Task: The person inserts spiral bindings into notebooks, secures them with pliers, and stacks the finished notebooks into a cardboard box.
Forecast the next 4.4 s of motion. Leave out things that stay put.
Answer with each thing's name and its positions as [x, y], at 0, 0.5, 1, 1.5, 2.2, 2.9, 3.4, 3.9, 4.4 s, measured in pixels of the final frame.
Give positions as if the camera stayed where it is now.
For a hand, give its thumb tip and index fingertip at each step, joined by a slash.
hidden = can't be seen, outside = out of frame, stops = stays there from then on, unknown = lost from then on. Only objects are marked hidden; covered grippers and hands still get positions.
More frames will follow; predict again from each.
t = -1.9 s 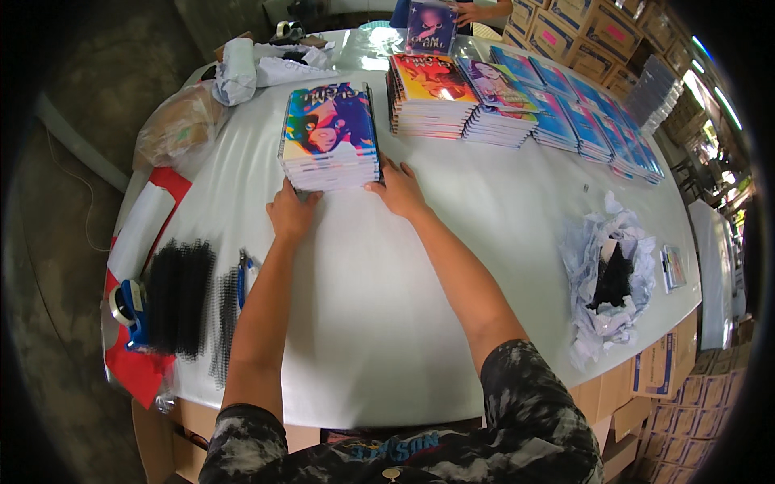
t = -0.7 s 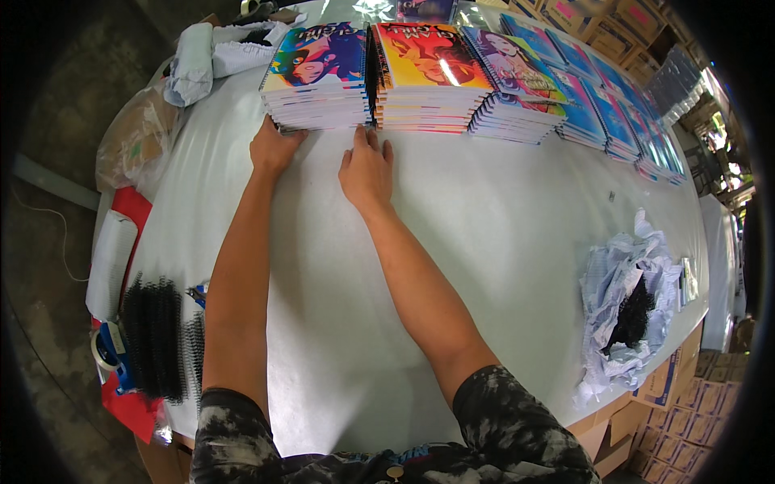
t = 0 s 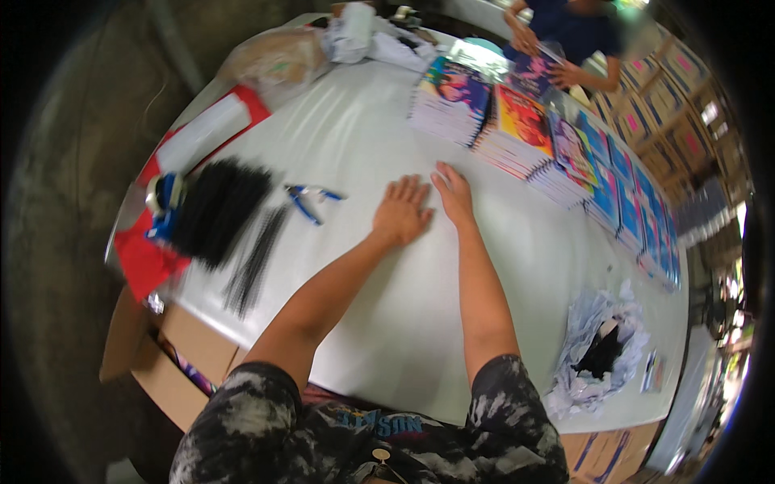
brown cardboard box with flaps: [179, 361] [179, 361] [195, 367] [218, 355] [176, 377] [167, 369] [166, 363] [165, 367] [162, 357]
orange and dark Glam Girl notebook: hidden hidden hidden hidden [165, 339] [201, 307] [210, 290] [192, 305] [197, 301]
left hand: [431, 211]/[425, 183] [370, 399]/[382, 372] [212, 362]/[209, 359] [170, 317]/[177, 321] [190, 336]/[187, 316] [192, 304]/[192, 310] [204, 296]/[200, 293] [192, 301]/[192, 301] [203, 291]/[202, 288]
right hand: [437, 174]/[440, 163] [417, 291]/[420, 262] [262, 453]/[244, 407] outside [197, 401]/[170, 373] [229, 325]/[198, 301] [229, 328]/[202, 303] [229, 330]/[204, 308] [229, 332]/[207, 308]

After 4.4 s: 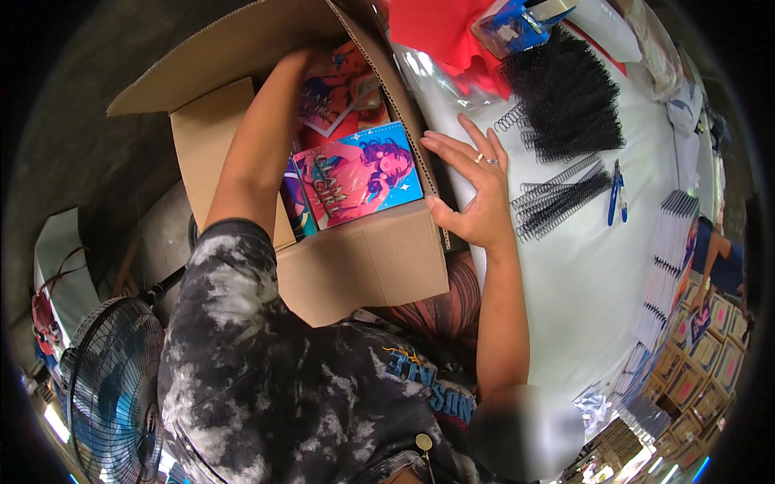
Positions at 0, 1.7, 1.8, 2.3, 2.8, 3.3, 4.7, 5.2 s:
brown cardboard box with flaps: [309, 163] [324, 197] [323, 197] [325, 190] [321, 188] [321, 189] [334, 201] [309, 180]
orange and dark Glam Girl notebook: [335, 87] [327, 107] stops
bundle of pink and blue unbound notebooks: [358, 175] [368, 193] [367, 194] [373, 195] [370, 193] [368, 188] [567, 305] [603, 296]
left hand: [345, 80]/[340, 75] [348, 189]/[355, 169] [347, 192]/[353, 166] [356, 208]/[339, 144] [355, 207]/[347, 143] [358, 183]/[356, 156] [368, 157]/[365, 137] [358, 147]/[375, 138]
right hand: [432, 201]/[427, 143] [414, 187]/[416, 136] [414, 190]/[415, 137] [415, 189]/[417, 141] [415, 189]/[416, 140] [415, 189]/[418, 139] [566, 335]/[559, 317] [610, 320]/[608, 301]

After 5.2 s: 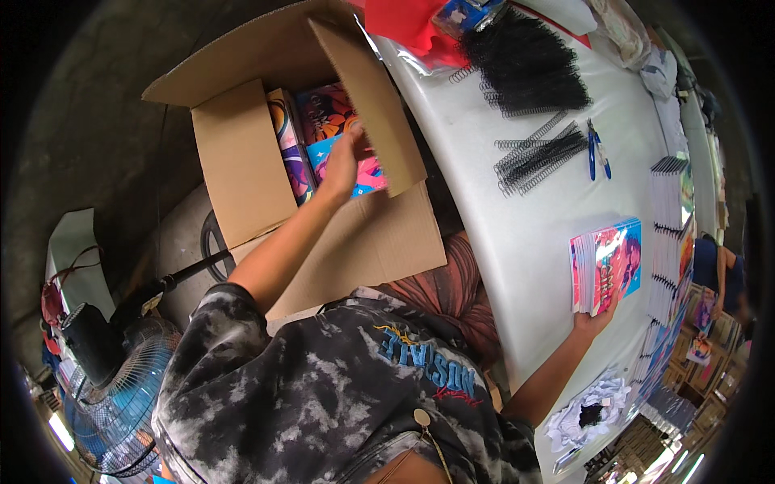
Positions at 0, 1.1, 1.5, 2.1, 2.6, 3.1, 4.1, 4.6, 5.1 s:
bundle of pink and blue unbound notebooks: [605, 265] [606, 269] [605, 267] [611, 268] [624, 246] [625, 237] [604, 215] stops
bundle of pink and blue unbound notebooks: [351, 167] hidden hidden hidden [305, 162] [251, 174] [651, 203] stops
left hand: [359, 126]/[375, 122] [346, 121]/[336, 115] [347, 117]/[337, 108] [340, 109]/[329, 98] [316, 113]/[303, 107] [184, 189]/[186, 177] [635, 169]/[606, 160] unknown
right hand: [616, 291]/[612, 274] [617, 293]/[613, 277] [613, 295]/[606, 278] [606, 286]/[602, 272] [625, 255]/[621, 244] [637, 262]/[627, 241] [585, 233]/[617, 240] [591, 236]/[622, 244] [591, 246]/[618, 248]

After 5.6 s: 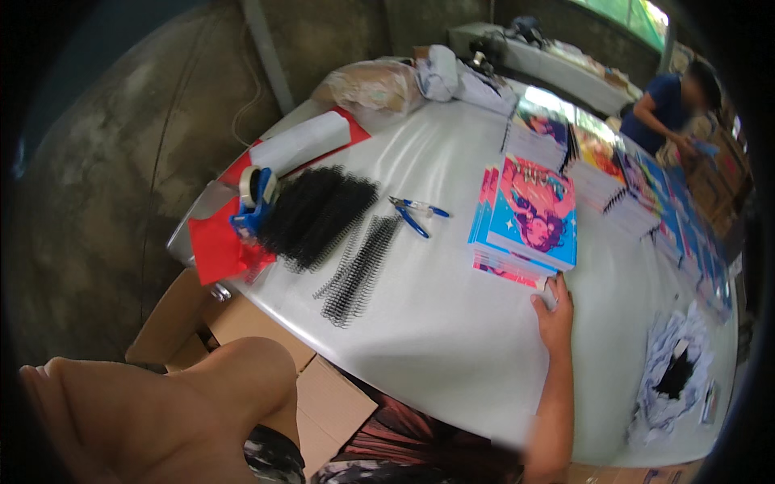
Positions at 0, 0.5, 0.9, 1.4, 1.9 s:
bundle of pink and blue unbound notebooks: [530, 214] [530, 214] [542, 222] [580, 263] [548, 228]
right hand: [534, 299]/[555, 272] [530, 291]/[544, 272] [537, 292]/[567, 265] [552, 341]/[591, 305] [549, 302]/[574, 264]

